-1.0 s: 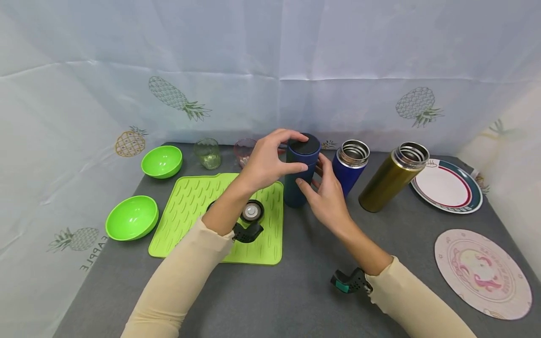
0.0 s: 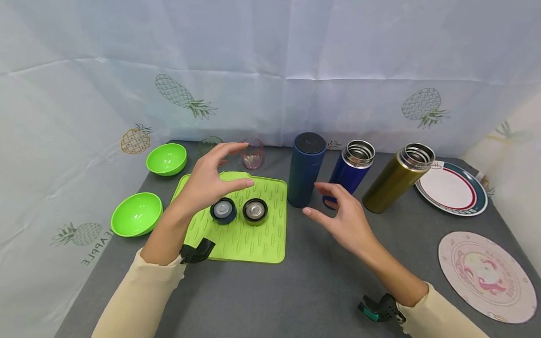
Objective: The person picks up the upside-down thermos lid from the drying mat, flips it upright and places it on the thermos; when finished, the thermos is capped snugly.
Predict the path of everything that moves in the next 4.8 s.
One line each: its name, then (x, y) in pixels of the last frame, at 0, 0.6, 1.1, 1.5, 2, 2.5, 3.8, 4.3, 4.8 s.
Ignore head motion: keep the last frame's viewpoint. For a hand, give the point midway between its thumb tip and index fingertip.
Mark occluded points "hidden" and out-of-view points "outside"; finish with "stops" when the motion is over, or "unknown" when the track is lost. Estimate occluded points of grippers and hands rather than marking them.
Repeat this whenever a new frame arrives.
blue thermos lid: (223, 211) (223, 211) (221, 211) (222, 210) (222, 201) (236, 190) (246, 180) stops
left hand: (250, 163) (226, 190) (223, 212) (224, 212) (226, 202) (240, 192) (246, 181) (248, 179) (252, 178)
right hand: (311, 198) (277, 201) (265, 198) (262, 197) (254, 198) (254, 193) (262, 183) (263, 181) (266, 178)

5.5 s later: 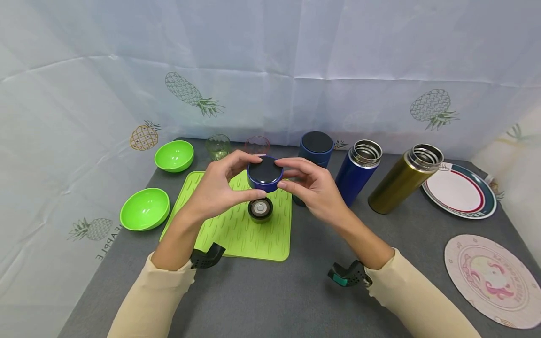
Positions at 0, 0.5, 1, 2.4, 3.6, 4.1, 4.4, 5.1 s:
blue thermos lid: (265, 174) (268, 176) (276, 171) (327, 150) (335, 160) (340, 174) (343, 181) (350, 186)
glossy blue thermos body: (354, 175) (354, 175) (354, 175) (354, 175) (353, 186) (353, 196) (354, 205) (352, 209)
left hand: (262, 179) (264, 183) (275, 178) (329, 157) (336, 168) (341, 182) (343, 190) (352, 194)
right hand: (277, 175) (281, 176) (292, 173) (372, 159) (360, 176) (358, 184) (359, 191) (358, 195)

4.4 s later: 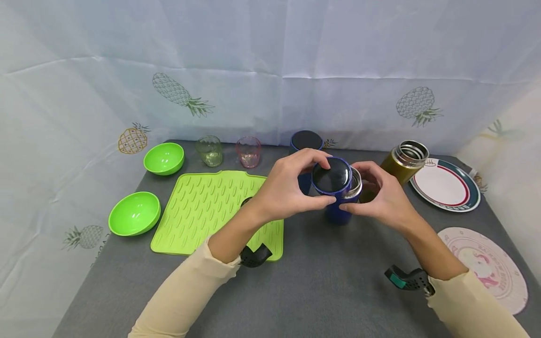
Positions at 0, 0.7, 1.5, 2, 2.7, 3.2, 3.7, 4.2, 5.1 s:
blue thermos lid: (331, 177) (338, 182) (342, 183) (342, 184) (336, 187) (334, 189) (335, 186) stops
glossy blue thermos body: (342, 201) (341, 205) (340, 205) stops
left hand: (332, 186) (340, 190) (343, 191) (343, 191) (343, 194) (337, 197) (339, 195) stops

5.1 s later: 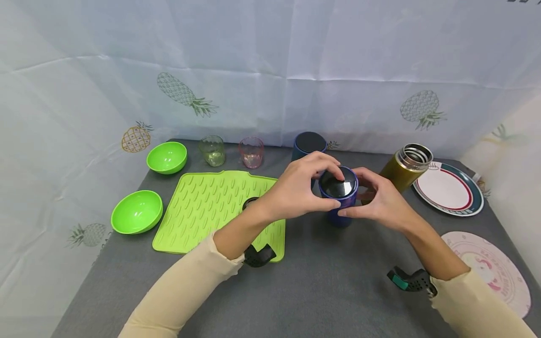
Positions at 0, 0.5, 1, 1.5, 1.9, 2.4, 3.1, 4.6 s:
blue thermos lid: (338, 185) (337, 186) (335, 192) (336, 189) (334, 191) (330, 192) (333, 190) (329, 195)
left hand: (342, 194) (346, 196) (337, 203) (341, 198) (348, 194) (342, 202) (341, 197) (336, 207)

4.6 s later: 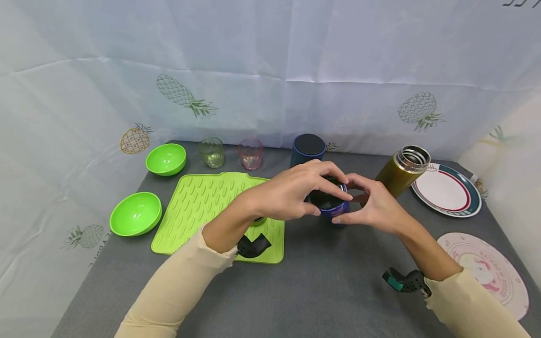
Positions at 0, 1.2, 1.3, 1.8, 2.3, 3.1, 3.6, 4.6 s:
left hand: (335, 208) (343, 197) (343, 197) (338, 202) (337, 202) (342, 199) (337, 206) (337, 203)

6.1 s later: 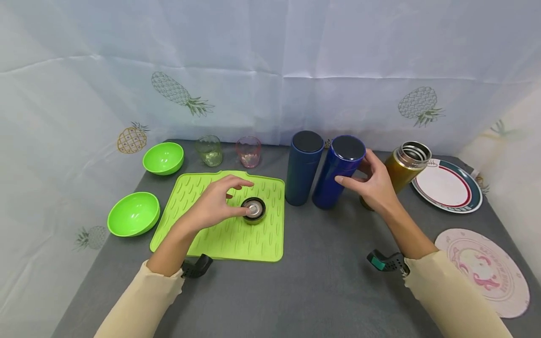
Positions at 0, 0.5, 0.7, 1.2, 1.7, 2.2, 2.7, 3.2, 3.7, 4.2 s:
gold thermos lid with black interior: (253, 210) (253, 210) (253, 210) (253, 209) (254, 208) (254, 206) (262, 202) (278, 208) (288, 205) (293, 201)
left hand: (251, 200) (251, 206) (252, 208) (255, 212) (256, 212) (256, 209) (263, 201) (279, 199) (290, 196) (293, 196)
right hand: (345, 161) (344, 161) (344, 159) (345, 159) (345, 158) (347, 162) (360, 185) (326, 199) (308, 197) (308, 197)

